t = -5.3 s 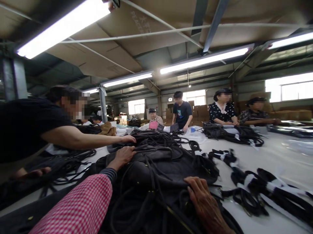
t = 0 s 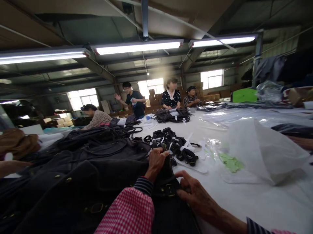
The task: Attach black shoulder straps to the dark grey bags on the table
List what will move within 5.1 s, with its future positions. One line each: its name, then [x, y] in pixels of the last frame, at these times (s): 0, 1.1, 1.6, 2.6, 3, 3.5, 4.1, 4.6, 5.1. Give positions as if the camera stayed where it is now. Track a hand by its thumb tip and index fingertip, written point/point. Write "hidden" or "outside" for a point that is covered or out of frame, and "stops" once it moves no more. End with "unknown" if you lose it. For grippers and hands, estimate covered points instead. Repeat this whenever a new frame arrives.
dark grey canvas bag: [112, 192] [114, 200] [111, 194] [111, 207] [113, 209] [110, 211] [112, 204] [100, 223] [96, 231]
left hand: [168, 151]/[164, 158] [158, 144]/[156, 147] [179, 151]/[178, 151] unknown
right hand: [179, 191]/[174, 182] [193, 185]/[188, 191] [208, 231]/[202, 228] [208, 230]/[204, 231] [208, 229]/[202, 225] outside [181, 188]/[177, 179] [183, 190]/[180, 189] [171, 198]/[168, 196]

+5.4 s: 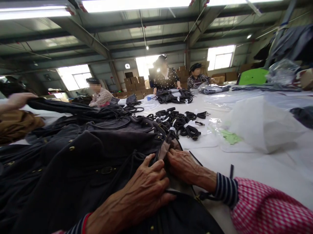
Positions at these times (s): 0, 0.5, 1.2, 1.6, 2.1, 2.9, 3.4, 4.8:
dark grey canvas bag: [112, 180] [117, 167] [121, 162] [123, 162] [121, 164] [113, 174] [115, 184] [123, 191]
left hand: [173, 198]/[164, 192] [169, 191]/[165, 186] [168, 189]/[164, 190] [167, 190]/[163, 190] [173, 193]/[164, 190] [173, 192]/[161, 192] [175, 194]/[165, 184] [157, 187]/[166, 180]
right hand: [169, 162]/[167, 160] [172, 165]/[169, 164] [235, 141]/[227, 138] [231, 141]/[230, 144] [233, 139]/[232, 142] [176, 168]/[177, 170] [177, 169]/[178, 172] [174, 166]/[168, 164]

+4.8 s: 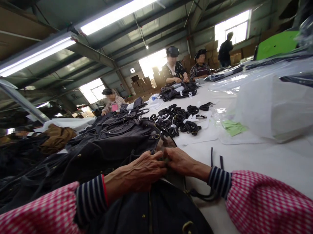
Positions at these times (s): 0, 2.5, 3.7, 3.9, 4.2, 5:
dark grey canvas bag: [125, 185] [112, 165] [110, 189] [110, 190] [109, 191] [107, 194]
left hand: [154, 181]/[162, 176] [158, 169]/[152, 176] [154, 192]/[155, 195] [152, 196]/[153, 201] [148, 198]/[151, 209] [132, 214]/[134, 219]
right hand: [170, 162]/[165, 160] [162, 164]/[164, 164] [177, 195]/[180, 198] [174, 198]/[174, 192] [172, 207]/[175, 199] [172, 195]/[172, 198]

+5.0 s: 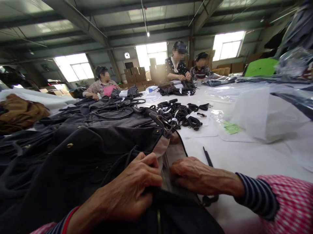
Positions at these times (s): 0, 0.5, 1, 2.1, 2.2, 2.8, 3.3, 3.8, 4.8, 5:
dark grey canvas bag: [112, 177] [116, 157] [121, 147] [130, 147] [132, 149] [136, 148] [137, 152] [141, 149] [134, 157] [130, 159]
bundled black shoulder strap: hidden hidden hidden [208, 145] [213, 151] stops
left hand: [145, 196]/[150, 201] [172, 152]/[171, 152] [171, 147]/[174, 147] [171, 144]/[170, 147] [171, 144]/[170, 147] [171, 144]/[170, 149] [171, 144]/[171, 148] [172, 143]/[170, 148] [167, 140]/[166, 145] [167, 141]/[166, 145]
right hand: [180, 180]/[181, 183] [167, 149]/[164, 150] [178, 150]/[174, 150] [217, 157]/[209, 152] [224, 156]/[217, 152] [227, 135]/[221, 139] [249, 157]/[248, 164] [243, 151]/[244, 150] [232, 146]/[234, 147] [209, 140]/[207, 139]

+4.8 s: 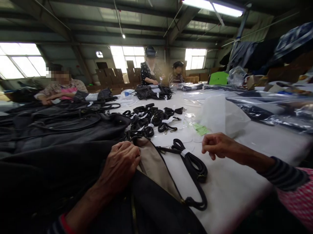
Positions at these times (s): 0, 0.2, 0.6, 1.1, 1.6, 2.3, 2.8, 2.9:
dark grey canvas bag: [90, 189] [83, 193] [79, 195] [83, 192] [82, 195] [83, 195] [85, 193] [86, 192]
bundled black shoulder strap: [189, 159] [189, 159] [195, 162] [210, 168] [210, 169] [209, 166] stops
right hand: [203, 151]/[204, 151] [182, 148]/[181, 147] [177, 152]/[177, 156] [178, 152]/[177, 155] [183, 151]/[183, 156] [183, 141]/[185, 144] [186, 135]/[188, 138] [186, 136]/[188, 139]

